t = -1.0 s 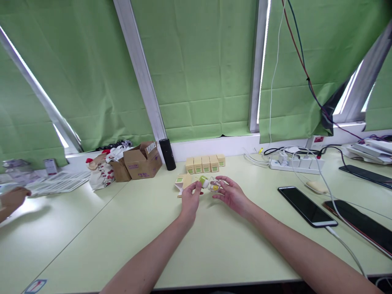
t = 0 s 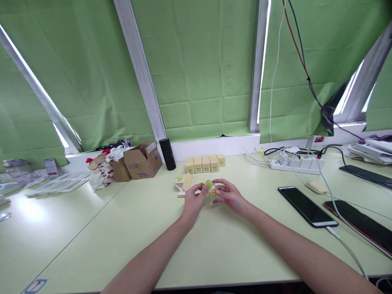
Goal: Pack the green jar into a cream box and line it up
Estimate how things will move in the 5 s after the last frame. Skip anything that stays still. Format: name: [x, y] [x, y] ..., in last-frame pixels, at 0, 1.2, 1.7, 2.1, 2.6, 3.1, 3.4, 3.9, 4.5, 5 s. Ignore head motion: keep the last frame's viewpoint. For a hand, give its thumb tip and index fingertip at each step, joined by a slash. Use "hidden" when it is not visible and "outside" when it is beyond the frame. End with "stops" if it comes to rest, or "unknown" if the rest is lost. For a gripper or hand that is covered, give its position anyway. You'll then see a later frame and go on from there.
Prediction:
small green jar: [209, 188] [211, 189] [211, 188] [213, 186] [216, 183] [217, 183] [215, 184] [212, 186] stops
left hand: [208, 185]/[209, 186] [206, 186]/[206, 183] [213, 193]/[209, 183] [213, 191]/[209, 182] [211, 192]/[208, 181] [211, 191]/[209, 183] [210, 191]/[207, 182] [212, 189]/[206, 179] [212, 193]/[207, 179] [212, 193]/[208, 182]
right hand: [215, 191]/[214, 184] [213, 192]/[214, 181] [213, 189]/[214, 181] [215, 187]/[214, 181] [222, 182]/[217, 176] [221, 182]/[216, 177] [221, 183]/[218, 178] [216, 188]/[218, 176] [210, 195]/[216, 176] [217, 197]/[216, 176]

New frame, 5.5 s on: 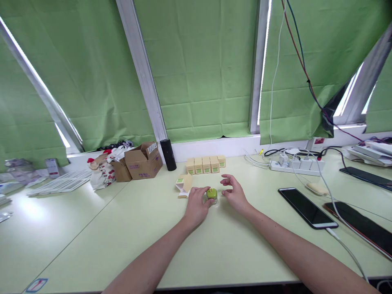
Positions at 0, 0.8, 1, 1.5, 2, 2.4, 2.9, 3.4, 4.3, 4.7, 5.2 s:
small cream cardboard box: [184, 185] [184, 185] [184, 185] [186, 181] [188, 180] [196, 176] [215, 179] [219, 179] [209, 192] [207, 191] [199, 178]
left hand: [213, 200]/[212, 189] [211, 202]/[210, 188] [201, 193]/[201, 182] [186, 185]/[180, 177] [187, 186]/[182, 177] [193, 182]/[192, 174] [209, 190]/[211, 178] [206, 192]/[207, 178] [208, 194]/[205, 183] [213, 199]/[203, 179] [203, 189]/[198, 180]
right hand: [224, 193]/[222, 178] [224, 196]/[220, 183] [224, 195]/[220, 184] [223, 194]/[219, 186] [222, 193]/[219, 186] [220, 188]/[218, 183] [212, 189]/[214, 185] [216, 187]/[219, 180] [221, 195]/[216, 182] [222, 190]/[221, 175] [221, 191]/[220, 176]

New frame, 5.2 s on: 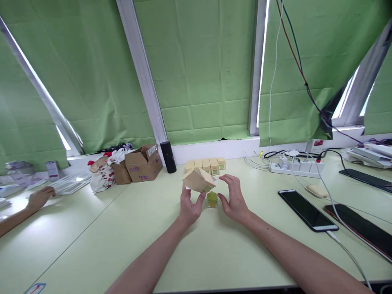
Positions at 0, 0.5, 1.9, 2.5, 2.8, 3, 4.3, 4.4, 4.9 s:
small cream cardboard box: [199, 180] [202, 182] [213, 185] stops
left hand: [203, 191]/[198, 182] [200, 188]/[199, 178] [204, 190]/[199, 176] [207, 193]/[206, 182] [207, 192]/[207, 183] [207, 192]/[207, 183] [217, 207]/[209, 178] [217, 206]/[209, 178] [209, 195]/[207, 180]

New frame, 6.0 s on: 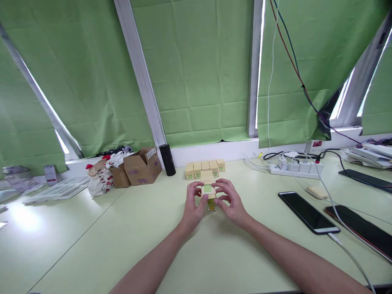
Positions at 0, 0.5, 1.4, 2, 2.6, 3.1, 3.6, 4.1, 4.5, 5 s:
small green jar: [212, 205] [212, 205] [212, 205] [212, 205] [212, 205] [212, 202] [220, 196] stops
small cream cardboard box: [208, 189] [209, 188] [208, 187] [208, 177] [201, 180] [197, 186] [204, 197] [205, 198] [208, 201] [210, 202]
left hand: [206, 194]/[203, 186] [209, 198]/[204, 186] [208, 195]/[204, 187] [208, 197]/[205, 183] [205, 191]/[198, 184] [197, 191]/[192, 185] [202, 202]/[201, 192] [200, 188]/[201, 189] [201, 192]/[201, 186] [201, 199]/[202, 187]
right hand: [214, 199]/[212, 187] [214, 197]/[213, 187] [215, 194]/[212, 189] [213, 199]/[210, 187] [213, 210]/[205, 193] [216, 206]/[212, 196] [227, 199]/[222, 192] stops

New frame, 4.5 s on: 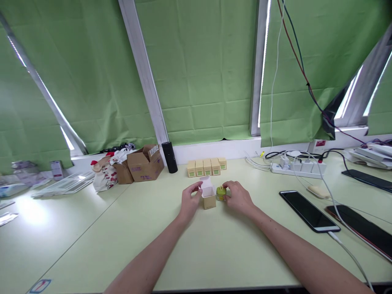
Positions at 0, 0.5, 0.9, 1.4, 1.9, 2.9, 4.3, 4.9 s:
small green jar: [221, 194] [222, 192] [227, 179] [218, 181] [219, 186] [216, 195] [215, 200] [216, 200]
small cream cardboard box: [209, 198] [211, 199] [212, 200] [216, 204] stops
left hand: [202, 189]/[203, 183] [202, 196]/[204, 184] [203, 197]/[205, 184] [208, 199]/[209, 186] [208, 200]/[210, 187] [208, 201]/[210, 186] [209, 199]/[209, 186] [209, 195]/[208, 186]
right hand: [227, 197]/[223, 190] [225, 196]/[223, 190] [227, 182]/[228, 176] [220, 187]/[219, 177] [222, 190]/[218, 181] [220, 200]/[218, 194] [217, 195]/[216, 200] [227, 186]/[223, 184]

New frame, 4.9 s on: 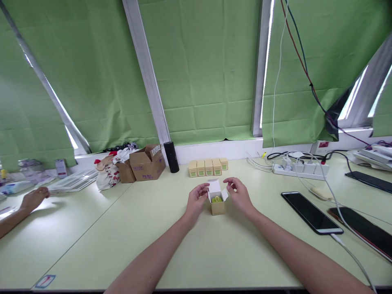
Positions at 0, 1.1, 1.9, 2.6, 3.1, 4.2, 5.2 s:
left hand: [210, 194]/[210, 186] [214, 196]/[209, 187] [214, 195]/[206, 188] [214, 195]/[210, 193] [214, 196]/[211, 195] [211, 201]/[213, 203] [210, 204]/[211, 206]
right hand: [229, 186]/[224, 184] [225, 193]/[224, 183] [219, 195]/[222, 185] [219, 195]/[221, 186] unknown

